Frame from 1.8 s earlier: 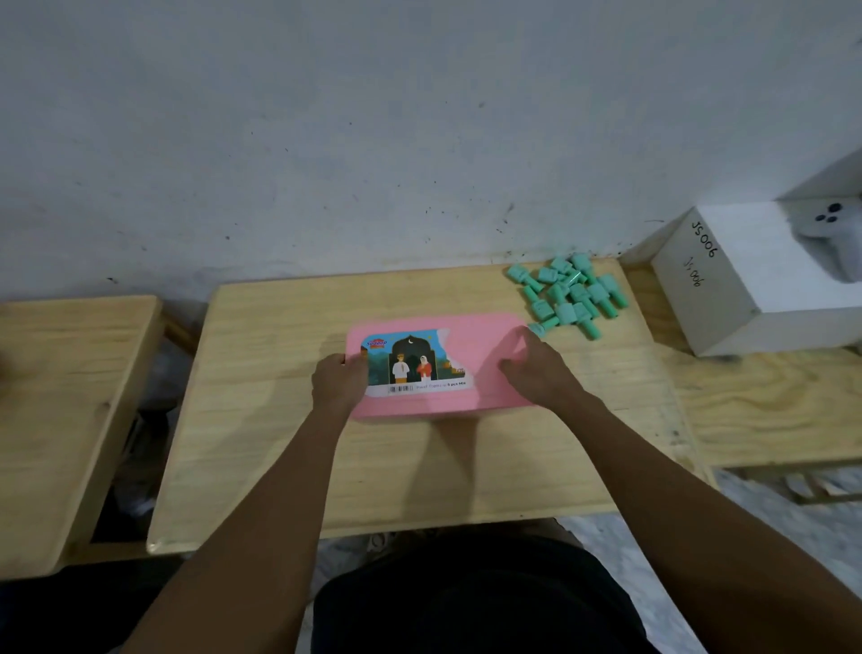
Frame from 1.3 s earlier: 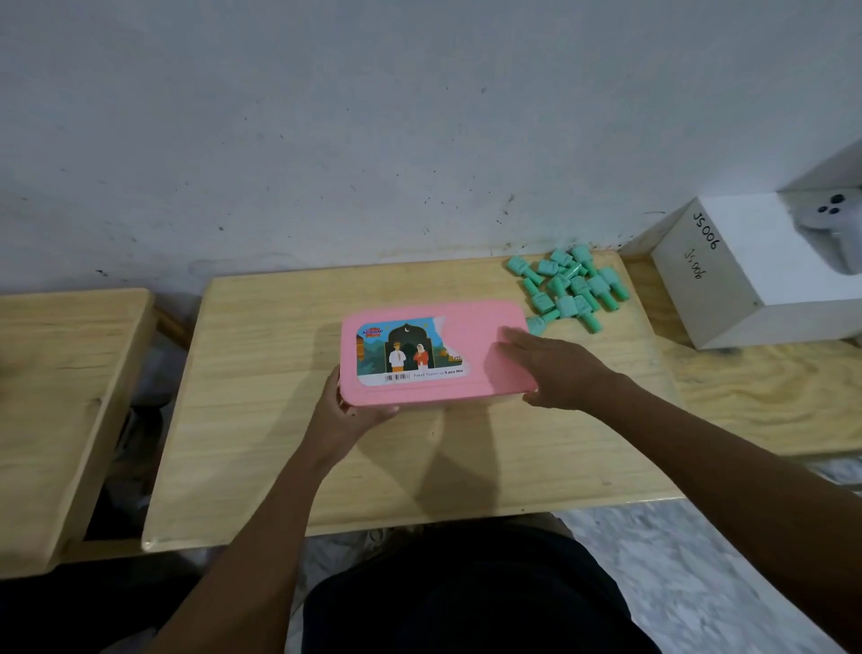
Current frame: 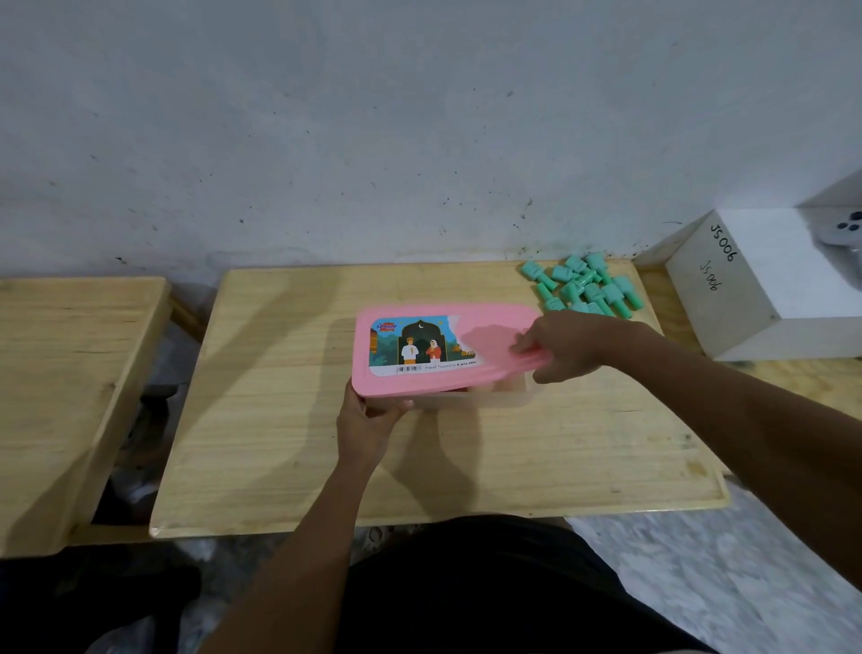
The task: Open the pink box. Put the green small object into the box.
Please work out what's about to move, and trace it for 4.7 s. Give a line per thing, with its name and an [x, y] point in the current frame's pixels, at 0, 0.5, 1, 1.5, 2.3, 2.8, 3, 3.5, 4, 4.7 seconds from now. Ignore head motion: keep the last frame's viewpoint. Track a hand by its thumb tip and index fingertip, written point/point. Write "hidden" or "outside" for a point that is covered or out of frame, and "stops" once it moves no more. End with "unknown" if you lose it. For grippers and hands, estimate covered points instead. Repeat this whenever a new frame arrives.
pink lid with picture sticker: [450, 349] [448, 346] [449, 348] [449, 318] [410, 258] [351, 276] [316, 293] [299, 371] [314, 384] [311, 381]
clear plastic box holding slim cartons: [450, 394] [449, 394] [455, 397] [454, 366] [454, 360] stops
left hand: [413, 408]/[377, 373] [449, 407]/[368, 366] [454, 395]/[365, 371] [442, 395]/[367, 383] [353, 321]/[355, 337] [342, 296]/[339, 279] [285, 308]/[270, 291] [252, 367]/[249, 364] [345, 394]/[315, 383] [362, 347]/[372, 356]
right hand: [532, 370]/[508, 342] [533, 377]/[509, 339] [531, 386]/[509, 345] [538, 322]/[517, 305] [491, 261]/[471, 246] [404, 347]/[390, 289] [403, 380]/[397, 333] [394, 408]/[383, 399] [403, 402]/[385, 394] [534, 361]/[547, 324]

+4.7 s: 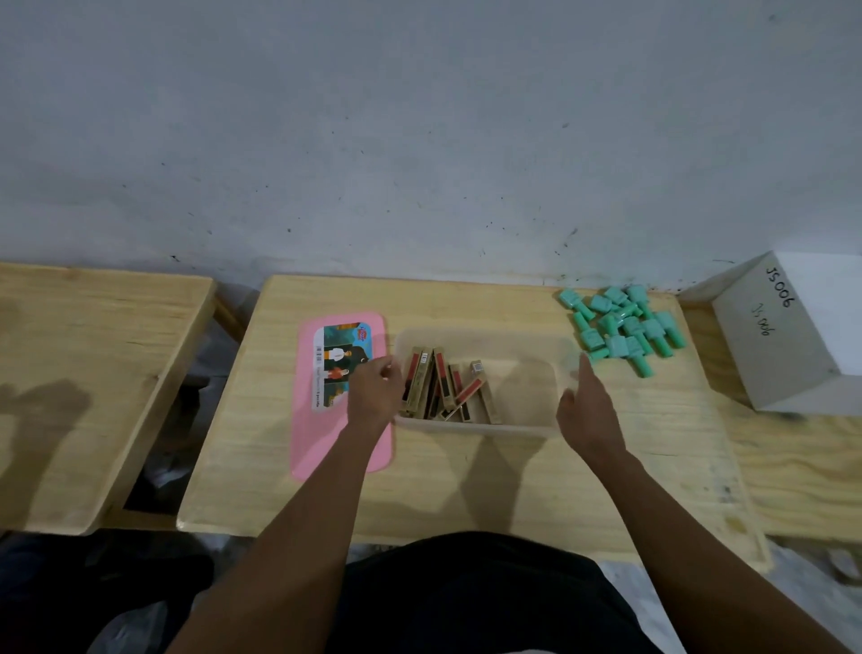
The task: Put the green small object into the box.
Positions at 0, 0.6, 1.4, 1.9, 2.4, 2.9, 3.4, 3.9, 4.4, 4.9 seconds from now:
small green nail polish bottle: [593, 356] [593, 356] [593, 356] [593, 356] [603, 336] [541, 325] [509, 338] [518, 349] [522, 352] [525, 347]
small green nail polish bottle: [637, 357] [637, 357] [637, 357] [637, 357] [647, 360] [601, 345] [550, 354] stops
left hand: [394, 363]/[403, 373] [391, 364]/[402, 375] [492, 337]/[492, 328] [604, 351]/[582, 345] [610, 336]/[597, 340] [550, 316]/[543, 318] [519, 333]/[511, 328] [531, 350]/[521, 345] stops
right hand: [567, 394]/[583, 357] [498, 381]/[504, 362] [613, 385]/[604, 367] [670, 370]/[659, 372] [665, 368]/[664, 367] [617, 346]/[619, 330] [560, 351]/[558, 345] [558, 350]/[557, 340] [557, 345]/[555, 337] [601, 340]/[603, 334]

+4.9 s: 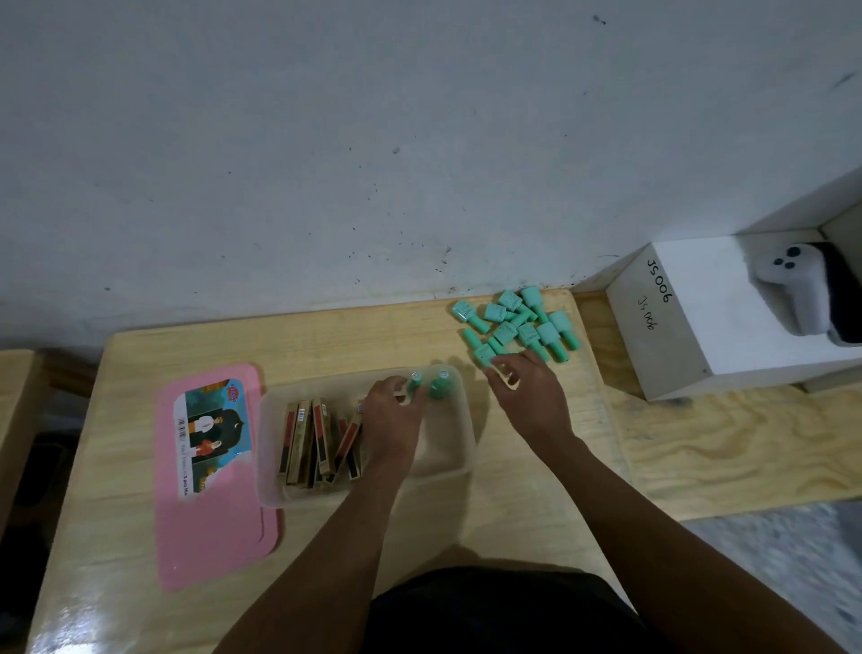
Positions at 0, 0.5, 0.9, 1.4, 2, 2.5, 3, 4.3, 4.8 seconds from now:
small green nail polish bottle: [478, 348] [478, 348] [481, 353] [486, 331] [419, 375] [403, 394] [418, 400] [421, 390] [422, 397]
small green nail polish bottle: [501, 351] [505, 359] [522, 359] [548, 347] [463, 375] [447, 402] stops
left hand: [422, 383]/[406, 379] [459, 330]/[450, 335] [478, 334]/[453, 337] [488, 324]/[478, 325] [419, 370]/[407, 374] [411, 402]/[400, 402] [425, 403]/[419, 402] [443, 379]/[421, 384] [477, 323]/[474, 302]
right hand: [488, 369]/[492, 359] [500, 367]/[511, 349] [522, 368]/[525, 371] [548, 342]/[539, 342] [455, 381]/[456, 374] [458, 421]/[459, 414] [459, 405]/[459, 400] [536, 365]/[537, 356] [528, 312]/[528, 321]

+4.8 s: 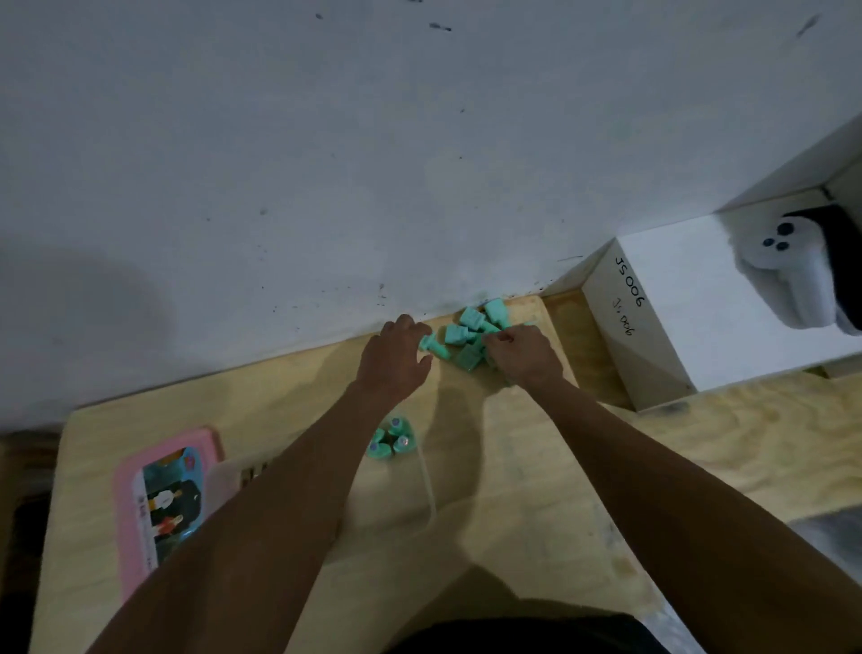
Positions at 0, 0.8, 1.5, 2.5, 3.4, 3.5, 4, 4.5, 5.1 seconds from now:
small green nail polish bottle: [432, 345] [423, 344] [344, 423] [372, 465] [381, 461] [382, 463] hidden hidden hidden
small green nail polish bottle: [470, 355] [473, 365] [416, 462] [406, 454] stops
small green nail polish bottle: [498, 360] [498, 360] [498, 360] [498, 360] [498, 360] [498, 360] [498, 360] [504, 367] [478, 377]
left hand: [431, 355]/[428, 330] [423, 348]/[421, 337] [344, 419]/[334, 417] [386, 472]/[376, 472] [390, 470]/[380, 460] [394, 468]/[377, 457] [489, 410]/[480, 394] [501, 375]/[506, 350] [478, 365]/[481, 358]
right hand: [487, 333]/[492, 339] [480, 338]/[491, 337] [424, 454]/[424, 438] [404, 466]/[411, 459] [414, 470]/[411, 453] [429, 455]/[425, 442] [551, 392]/[547, 382] [524, 368]/[527, 353] [545, 355]/[535, 370]

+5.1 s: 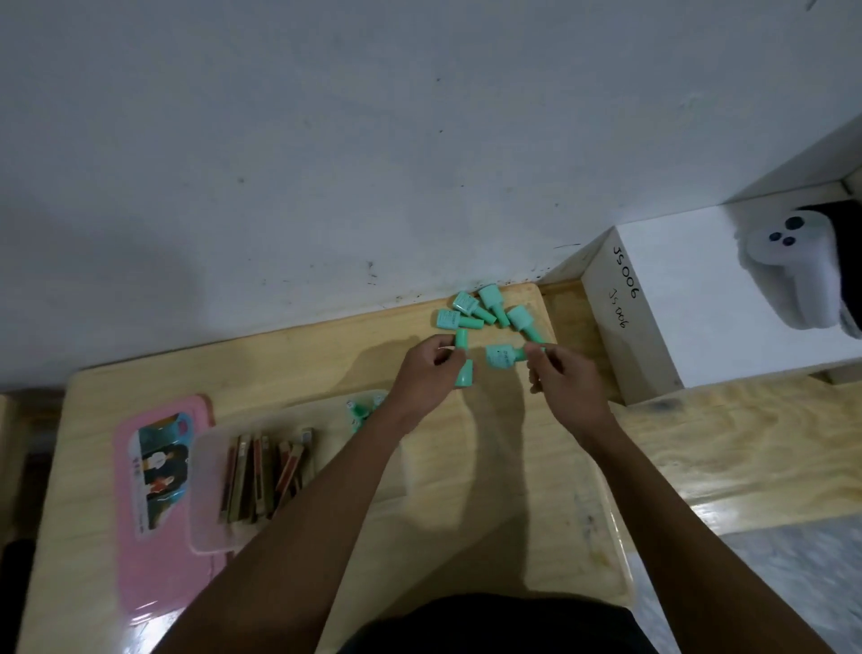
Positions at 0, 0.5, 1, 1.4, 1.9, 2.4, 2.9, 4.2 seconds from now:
small green nail polish bottle: [463, 361] [339, 421] [319, 457] [339, 467] [352, 456] [360, 453] stops
small green nail polish bottle: [506, 355] [405, 455] [379, 464] [395, 454] [381, 465] stops
left hand: [464, 349]/[467, 343] [338, 400]/[343, 397] [325, 447]/[302, 467] [335, 448]/[311, 474] [363, 451]/[342, 473] [372, 453]/[359, 448] [371, 461]/[364, 450] [372, 470]/[354, 459]
right hand: [532, 343]/[521, 358] [421, 432]/[420, 437] [379, 460]/[393, 455] [389, 465]/[401, 455] [388, 457]/[387, 436] [388, 456]/[388, 444] [387, 442]/[383, 423] [409, 427]/[415, 415]

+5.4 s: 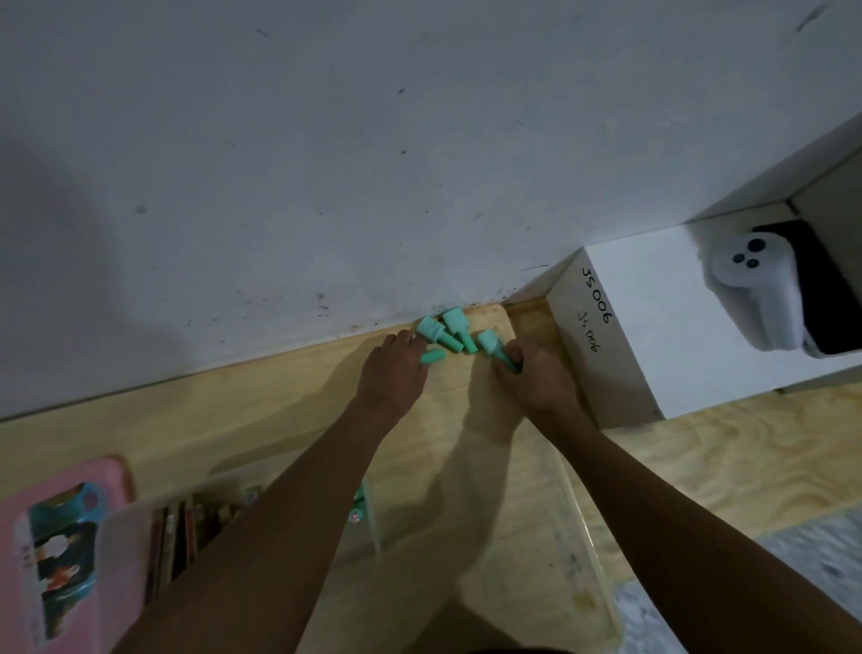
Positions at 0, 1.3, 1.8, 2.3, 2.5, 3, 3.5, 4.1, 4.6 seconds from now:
small green nail polish bottle: [428, 356] [281, 559] [302, 564] [319, 546] [319, 547] [321, 546] [323, 556] [323, 556] hidden
small green nail polish bottle: [496, 349] [340, 553] [353, 546] [347, 549] [347, 547] [348, 550] [348, 549] [348, 549] hidden
left hand: [427, 358]/[424, 338] [299, 568]/[287, 562] [323, 575]/[310, 565] [334, 548]/[310, 574] [334, 549]/[314, 572] [331, 550]/[313, 543] [325, 518]/[316, 524] [325, 521]/[314, 511] [379, 454]/[370, 459]
right hand: [497, 360]/[503, 353] [342, 556]/[354, 541] [347, 541]/[355, 518] [351, 540]/[358, 516] [352, 539]/[356, 519] [354, 538]/[363, 518] [368, 521]/[370, 490] [373, 512]/[377, 484] [487, 423]/[488, 408]

